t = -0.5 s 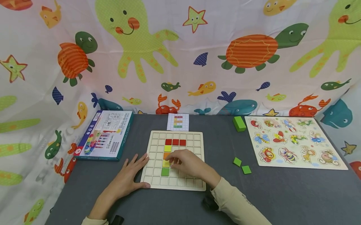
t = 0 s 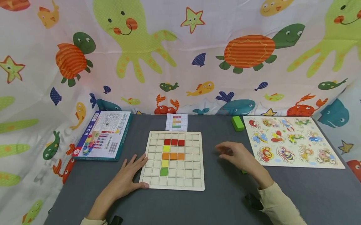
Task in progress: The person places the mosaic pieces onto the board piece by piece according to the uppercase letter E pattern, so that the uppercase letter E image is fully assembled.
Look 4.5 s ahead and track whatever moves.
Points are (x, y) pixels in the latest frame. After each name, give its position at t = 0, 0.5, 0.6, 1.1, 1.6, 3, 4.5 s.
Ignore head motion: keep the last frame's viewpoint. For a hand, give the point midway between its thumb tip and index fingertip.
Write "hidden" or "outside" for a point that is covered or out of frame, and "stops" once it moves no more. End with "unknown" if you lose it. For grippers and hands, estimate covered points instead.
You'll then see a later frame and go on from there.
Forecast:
green square mosaic tile: (236, 161) (236, 161) (237, 162) (234, 162) (210, 161) (172, 172) (172, 172)
right hand: (218, 152) (232, 157) (233, 158) (230, 157) (207, 156) (169, 168) (239, 168)

